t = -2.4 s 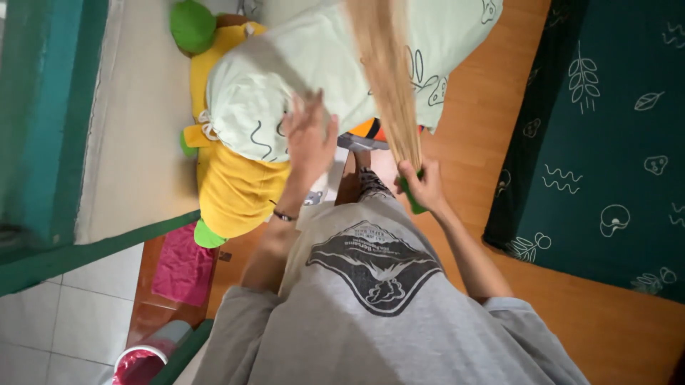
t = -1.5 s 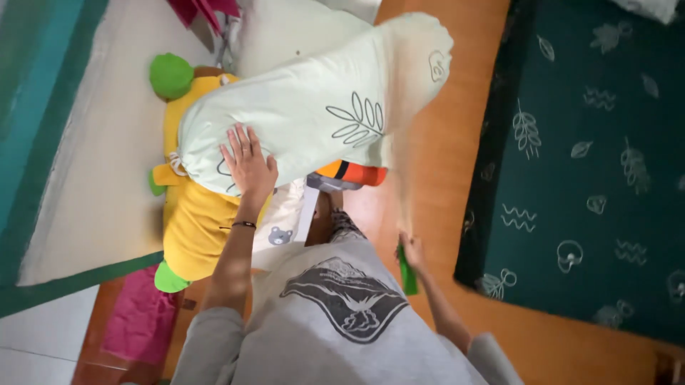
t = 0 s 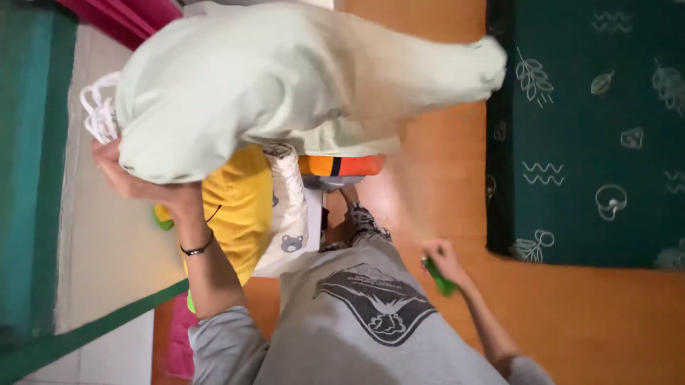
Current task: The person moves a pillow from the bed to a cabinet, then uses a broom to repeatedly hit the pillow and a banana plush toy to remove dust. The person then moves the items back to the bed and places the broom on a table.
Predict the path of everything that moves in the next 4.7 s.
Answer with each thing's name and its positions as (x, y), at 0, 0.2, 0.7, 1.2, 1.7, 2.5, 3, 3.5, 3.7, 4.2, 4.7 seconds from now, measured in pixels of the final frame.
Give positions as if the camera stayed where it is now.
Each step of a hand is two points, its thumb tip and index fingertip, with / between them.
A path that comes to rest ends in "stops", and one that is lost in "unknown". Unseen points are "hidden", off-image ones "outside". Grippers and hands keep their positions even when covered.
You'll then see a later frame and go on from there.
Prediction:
stick broom with green handle: (401, 182) (451, 194) (438, 143) (422, 83) (306, 133) (432, 117) (467, 23) outside outside outside outside
long pale green bolster: (289, 86) (287, 113) (478, 179) (284, 84) (283, 100) (283, 100) (327, 61) outside outside outside outside
left hand: (171, 131)/(137, 140) (190, 125)/(156, 125) (267, 123)/(245, 107) (176, 167)/(182, 162) (263, 157)/(244, 124) (362, 108)/(343, 66) (369, 38)/(380, 7) outside outside outside outside
right hand: (438, 246)/(436, 259) (460, 252)/(456, 264) (479, 155)/(453, 162) (416, 141)/(414, 155) (370, 200)/(377, 210) (438, 173)/(435, 188) (481, 111)/(474, 123) outside outside outside outside

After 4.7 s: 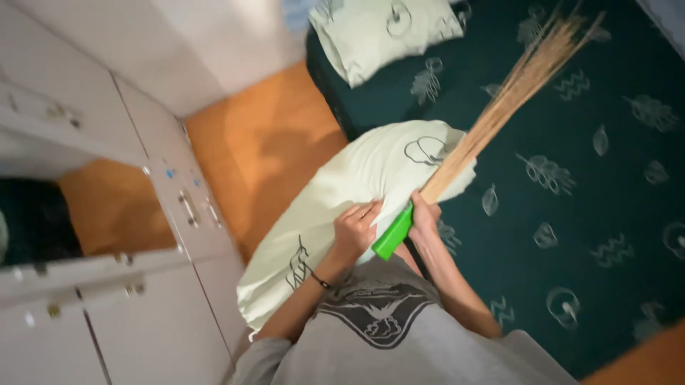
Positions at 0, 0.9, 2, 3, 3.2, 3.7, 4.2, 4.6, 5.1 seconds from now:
stick broom with green handle: (487, 126) outside outside outside outside outside outside outside outside
long pale green bolster: (348, 198) (393, 31) outside outside outside outside outside outside outside
left hand: (374, 223)/(381, 201) (300, 27)/(303, 39) outside outside outside outside outside outside outside
right hand: (413, 193)/(413, 193) outside outside outside outside (408, 5)/(407, 8) outside outside outside

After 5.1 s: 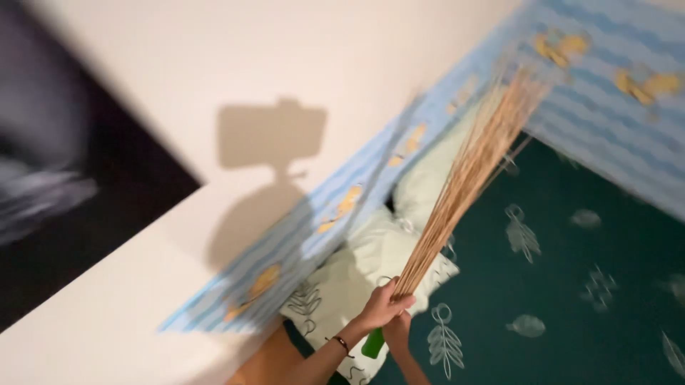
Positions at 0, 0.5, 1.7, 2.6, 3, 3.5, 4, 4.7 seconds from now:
stick broom with green handle: (455, 203) (252, 354) hidden hidden hidden hidden hidden hidden
left hand: (415, 299)/(408, 285) outside unknown
right hand: (384, 307)/(385, 301) outside unknown

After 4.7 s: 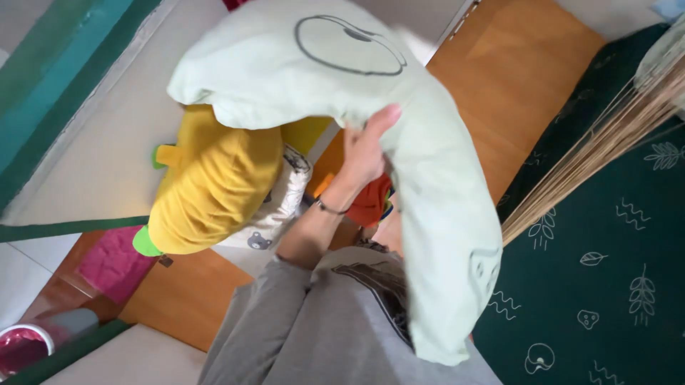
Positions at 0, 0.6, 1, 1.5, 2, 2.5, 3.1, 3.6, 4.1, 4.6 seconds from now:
stick broom with green handle: (578, 166) (499, 213) (481, 230) (488, 237) (407, 218) (264, 200) (309, 195) (328, 200) (354, 204) (365, 233)
pale green rectangular pillow: (385, 118) (287, 144) (285, 145) (316, 146) (296, 127) stops
left hand: (386, 129)/(389, 107) (273, 189)/(256, 183) (220, 121)/(154, 109) (256, 144)/(250, 122) (229, 169)/(204, 152) (240, 193)/(232, 168) (229, 191)/(228, 162) (227, 192)/(226, 163) (227, 195)/(226, 166) (228, 190)/(227, 160)
right hand: (463, 253)/(490, 242) (424, 274)/(453, 266) (412, 290)/(440, 282) (410, 293)/(440, 289) (352, 277)/(366, 272) (292, 288)/(294, 267) (304, 276)/(312, 261) (316, 270)/(324, 259) (340, 263)/(343, 265) (341, 278)/(352, 270)

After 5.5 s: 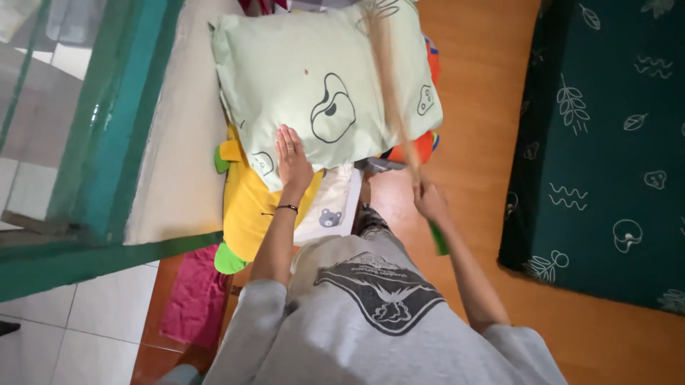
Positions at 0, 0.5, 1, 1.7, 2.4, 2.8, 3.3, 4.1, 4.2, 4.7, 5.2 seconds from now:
stick broom with green handle: (398, 123) (456, 141) (459, 202) (423, 166) (317, 161) (347, 185) (448, 104) (353, 140) (383, 184) (402, 115) (360, 134)
left hand: (302, 162)/(290, 132) (287, 153)/(289, 124) (298, 156)/(288, 123) (225, 155)/(217, 133) (211, 186)/(204, 168) (226, 210)/(219, 195) (247, 262)/(239, 251) (323, 215)/(325, 203) (340, 212)/(345, 200) (305, 203)/(299, 184) (311, 169)/(299, 135)
right hand: (420, 183)/(426, 168) (430, 214)/(437, 200) (440, 247)/(442, 247) (420, 223)/(429, 205) (392, 224)/(387, 203) (432, 225)/(419, 211) (459, 194)/(464, 174) (441, 203)/(430, 187) (445, 201)/(432, 188) (446, 198)/(443, 180) (408, 208)/(408, 184)

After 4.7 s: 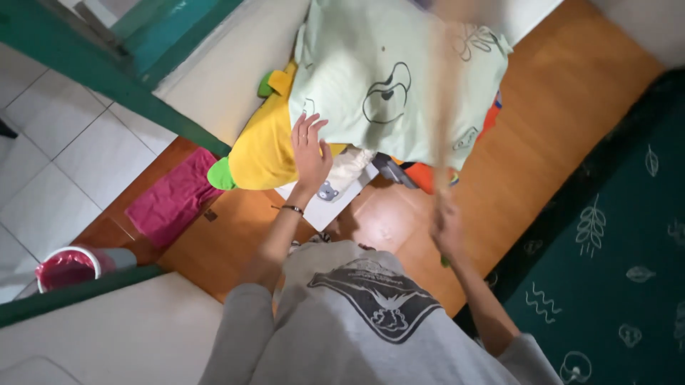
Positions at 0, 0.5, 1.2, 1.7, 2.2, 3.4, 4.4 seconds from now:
stick broom with green handle: (442, 123) (398, 121) (429, 119) (469, 162) (478, 196) (612, 293) (458, 181)
pale green rectangular pillow: (394, 77) (394, 77) (394, 77) (394, 77) (391, 69) (560, 108) (393, 86)
left hand: (320, 143)/(324, 123) (340, 127)/(347, 92) (340, 117)/(356, 87) (332, 117)/(351, 94) (336, 77)/(309, 54) outside (346, 77)/(333, 47)
right hand: (439, 216)/(445, 197) (402, 206)/(413, 186) (426, 189)/(439, 174) (436, 207)/(449, 199) (412, 264)/(429, 254) (499, 289)/(522, 297) (426, 217)/(435, 208)

